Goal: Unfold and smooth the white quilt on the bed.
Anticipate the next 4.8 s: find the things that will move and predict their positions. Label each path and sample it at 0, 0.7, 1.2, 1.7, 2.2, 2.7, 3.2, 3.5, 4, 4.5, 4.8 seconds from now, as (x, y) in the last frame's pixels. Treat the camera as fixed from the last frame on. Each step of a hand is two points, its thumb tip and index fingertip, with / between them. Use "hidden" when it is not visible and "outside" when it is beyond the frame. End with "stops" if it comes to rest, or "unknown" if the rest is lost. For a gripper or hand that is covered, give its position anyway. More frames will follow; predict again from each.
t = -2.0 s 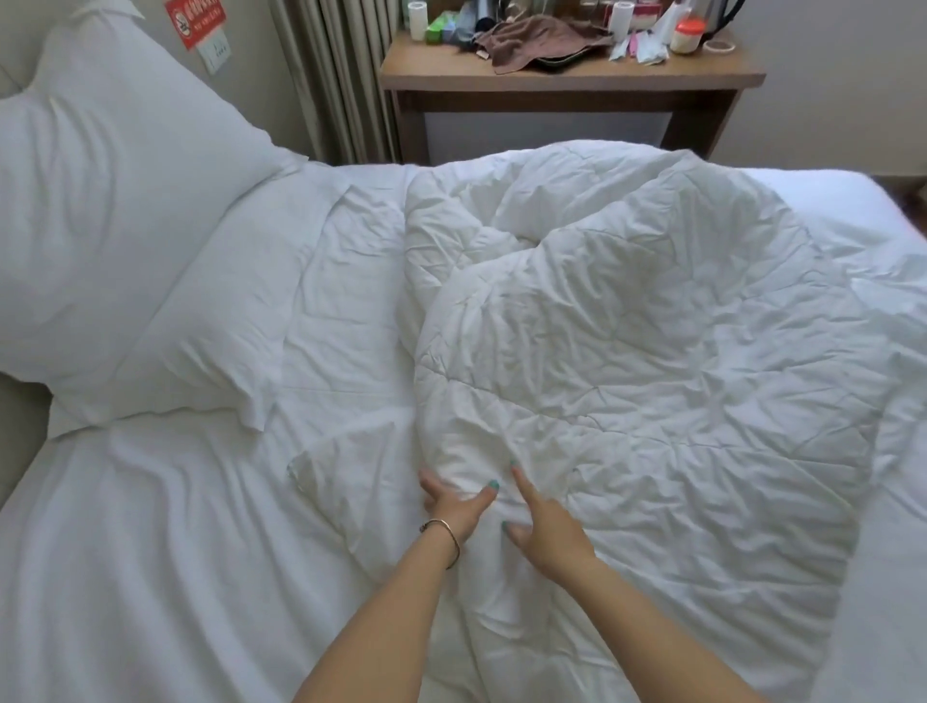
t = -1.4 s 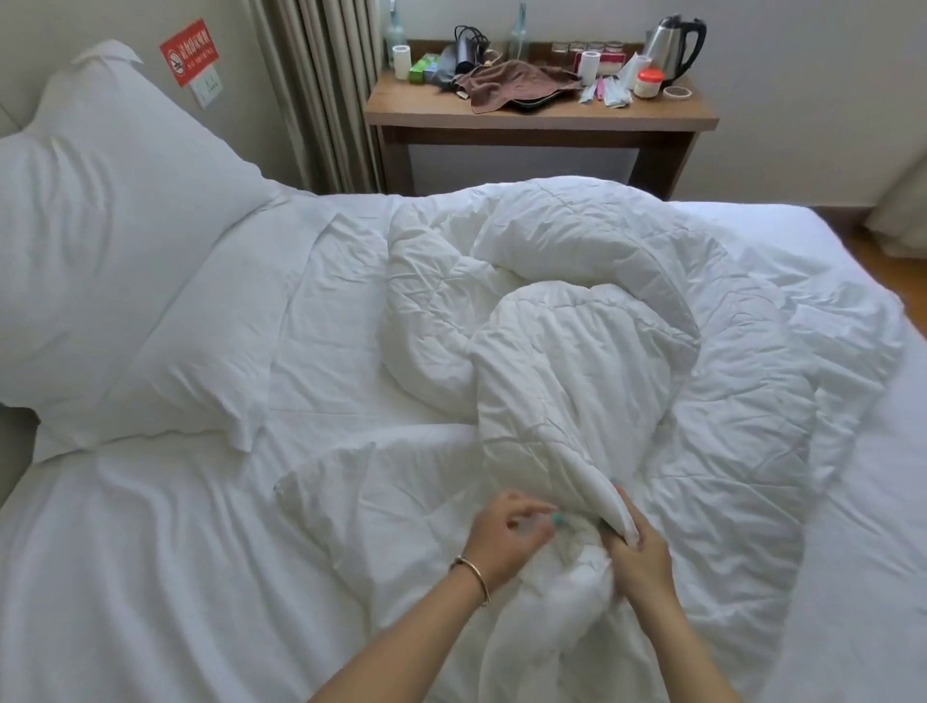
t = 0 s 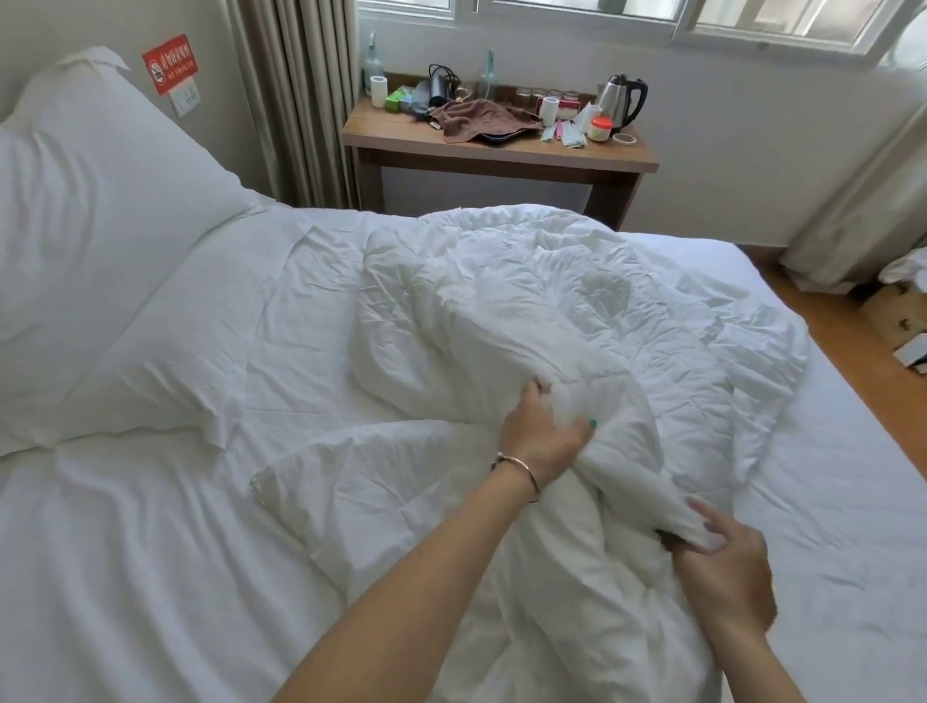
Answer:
white quilt: (558, 399) (517, 432) (454, 504) outside outside outside outside outside outside outside outside
left hand: (600, 418)/(555, 387) (452, 572)/(431, 494) (363, 700)/(358, 666) outside outside unknown
right hand: (671, 532)/(682, 501) (496, 615)/(478, 544) (428, 683)/(461, 639) outside outside outside unknown

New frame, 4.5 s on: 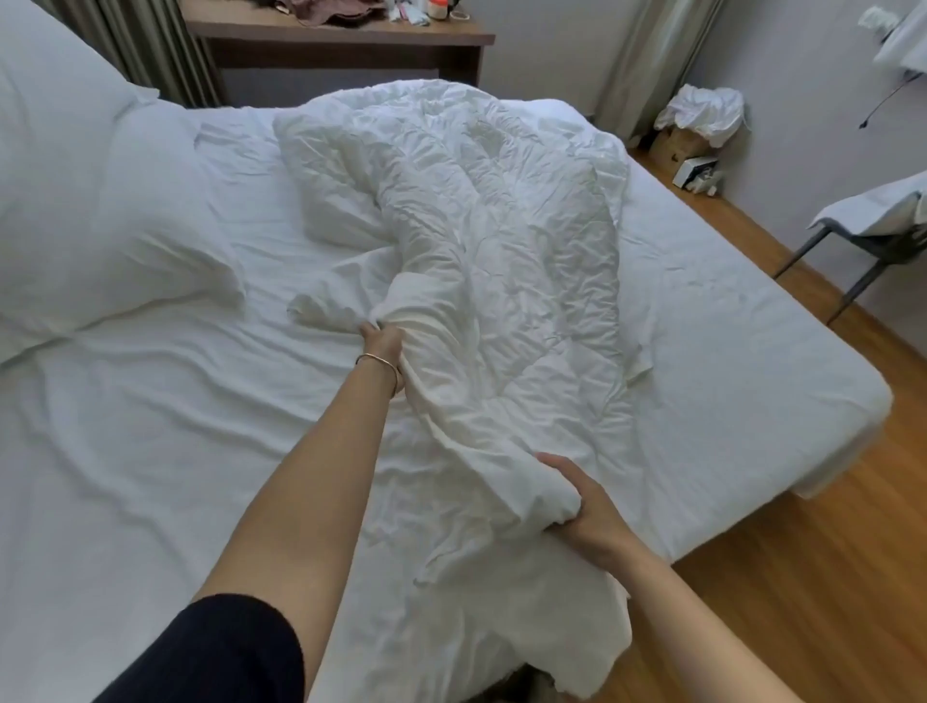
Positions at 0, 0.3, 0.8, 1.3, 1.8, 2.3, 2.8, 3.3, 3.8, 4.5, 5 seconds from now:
white quilt: (485, 297) (484, 299) (405, 345) (251, 416) (159, 511) (248, 424) (367, 379) (494, 346) (494, 346) (527, 281) (562, 279)
left hand: (392, 329)/(385, 325) (455, 403)/(425, 390) (26, 427)/(30, 383) outside outside outside (424, 617)/(374, 619) (641, 526)/(620, 514) (680, 401)/(656, 387) (622, 357)/(622, 356) (700, 385)/(693, 372)
right hand: (527, 525)/(528, 460) (507, 491)/(507, 427) (238, 568)/(227, 490) outside/(6, 689) (192, 698)/(144, 668) (297, 638)/(277, 604) (521, 585)/(523, 559) (725, 557)/(713, 556) (734, 420)/(725, 420) (677, 370)/(671, 379) (659, 308)/(646, 319)

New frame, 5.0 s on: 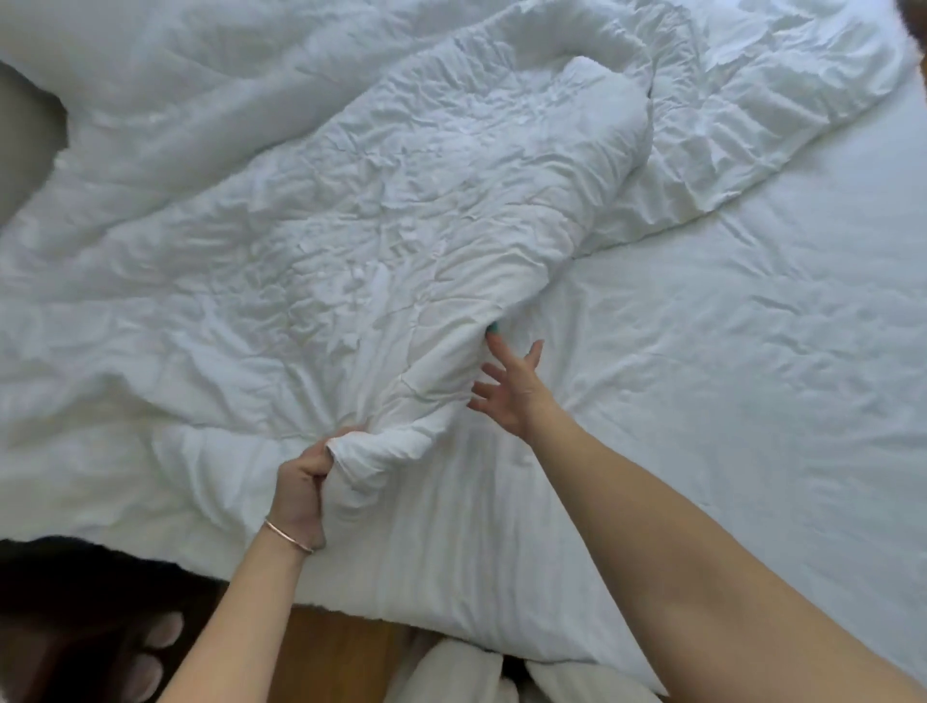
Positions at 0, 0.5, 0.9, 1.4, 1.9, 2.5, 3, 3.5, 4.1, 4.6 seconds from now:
white quilt: (384, 232) (350, 206) (361, 193) (364, 157) (386, 193) (398, 137) (410, 156) (399, 188) (455, 249) (483, 284)
left hand: (352, 453)/(366, 432) (439, 360)/(420, 302) (340, 269)/(344, 277) (440, 307)/(426, 254) (438, 306)/(421, 256) (389, 251)/(394, 228) (439, 300)/(460, 266) (404, 342)/(438, 286) (519, 442)/(536, 397) (565, 509)/(603, 464)
right hand: (484, 330)/(536, 345) (472, 345)/(464, 351) (473, 385)/(482, 346) (479, 349)/(491, 328) (476, 258)/(513, 224) (683, 244)/(695, 188) (517, 317)/(566, 280) (541, 338)/(551, 296) (744, 433)/(777, 438) (675, 430)/(678, 423)

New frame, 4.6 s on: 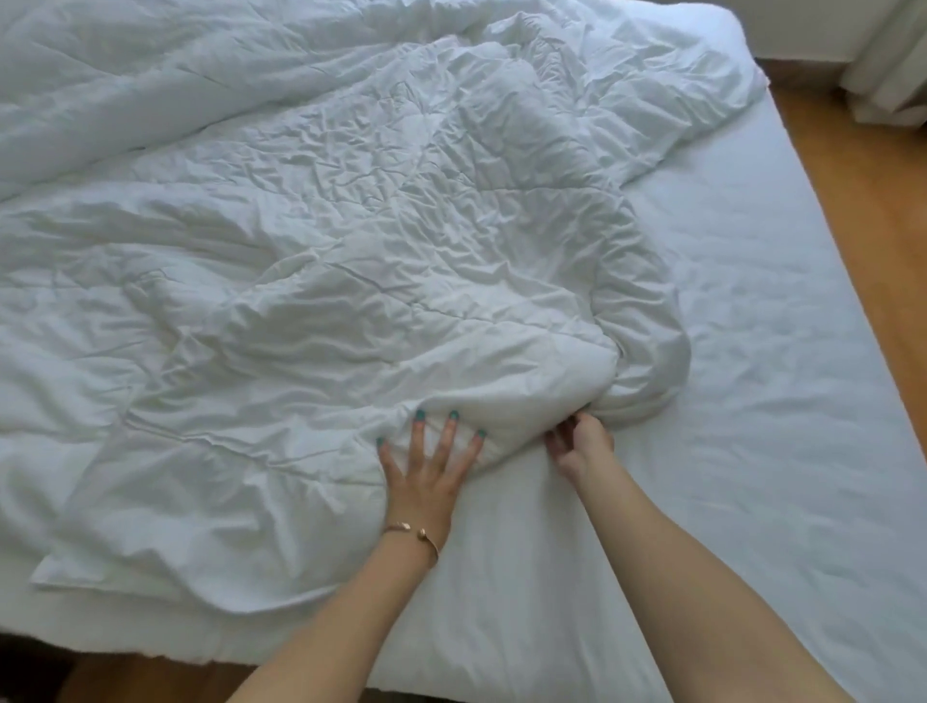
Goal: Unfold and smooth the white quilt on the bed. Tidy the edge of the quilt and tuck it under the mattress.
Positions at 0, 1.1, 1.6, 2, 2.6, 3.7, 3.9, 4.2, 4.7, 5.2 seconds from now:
white quilt: (340, 254) (375, 290) (375, 311) (435, 309) (471, 374) (549, 418) stops
left hand: (431, 497)/(474, 443) (587, 649)/(597, 558) (746, 564)/(752, 518) outside outside outside outside outside outside (827, 143)/(801, 155)
right hand: (558, 407)/(564, 403) (671, 562)/(699, 541) outside outside outside outside outside outside outside (825, 94)/(801, 106)

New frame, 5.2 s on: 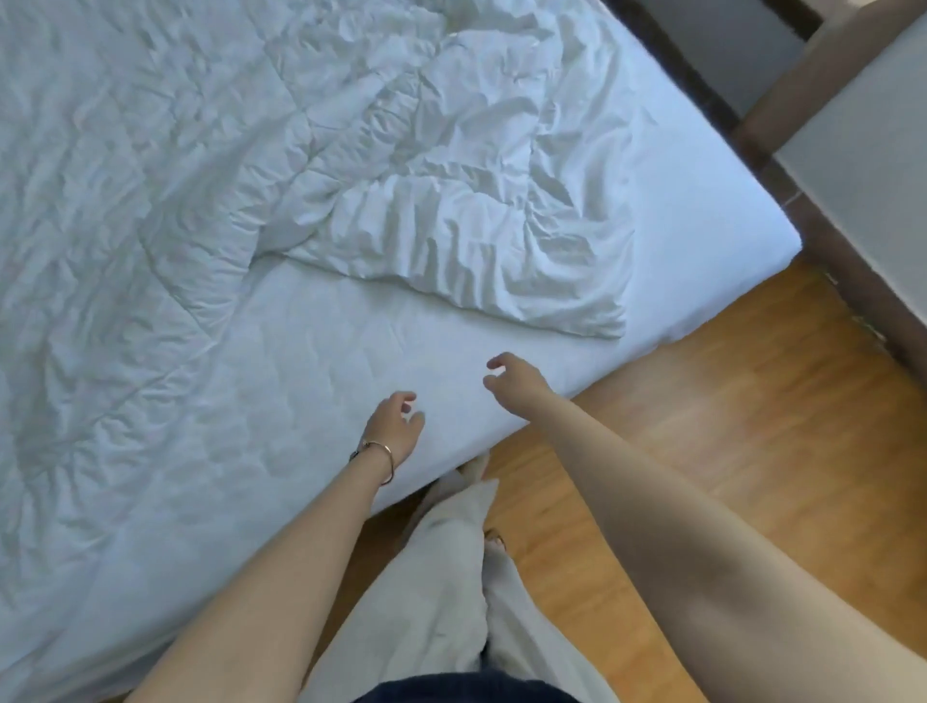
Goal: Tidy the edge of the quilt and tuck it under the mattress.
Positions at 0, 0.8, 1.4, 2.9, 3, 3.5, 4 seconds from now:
white quilt: (232, 174) (397, 142) (487, 93) (594, 128) (593, 123) (625, 81) (622, 61)
left hand: (420, 413)/(413, 399) (444, 247)/(442, 249) (618, 239)/(609, 258) (757, 261)/(728, 257) (751, 249)/(723, 242) (800, 200)/(747, 203) (819, 151)/(777, 165)
right hand: (487, 376)/(489, 366) (585, 256)/(540, 242) (735, 230)/(706, 217) (852, 226)/(801, 205) (851, 222)/(802, 203) (837, 175)/(808, 170) (830, 138)/(811, 148)

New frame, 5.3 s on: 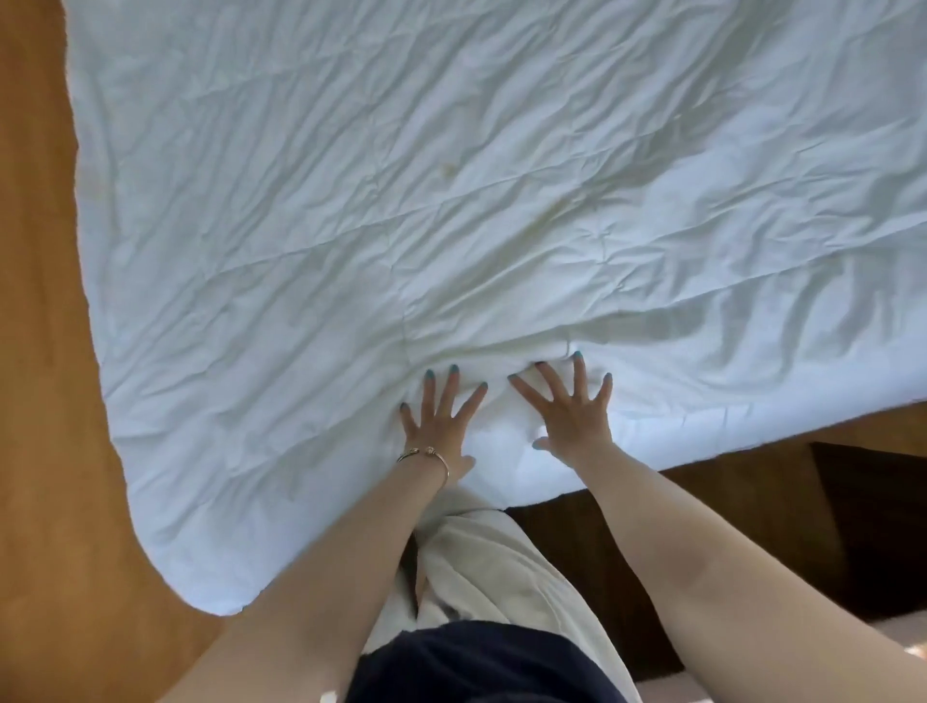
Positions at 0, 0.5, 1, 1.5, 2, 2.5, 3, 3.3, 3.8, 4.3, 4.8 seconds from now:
white quilt: (478, 203) (480, 225) (501, 189) (504, 151) (504, 151) (504, 151) (504, 151) (832, 61) outside outside outside
left hand: (468, 456)/(482, 383) (462, 457)/(498, 429) (486, 501)/(488, 501) (475, 440)/(470, 455) (677, 367)/(651, 352) (765, 350)/(730, 339) (897, 279)/(855, 266) outside outside outside outside
right hand: (533, 438)/(519, 369) (590, 437)/(541, 413) (594, 466)/(569, 439) (586, 437)/(563, 415) (741, 357)/(712, 323) (870, 341)/(836, 316) outside outside outside outside outside

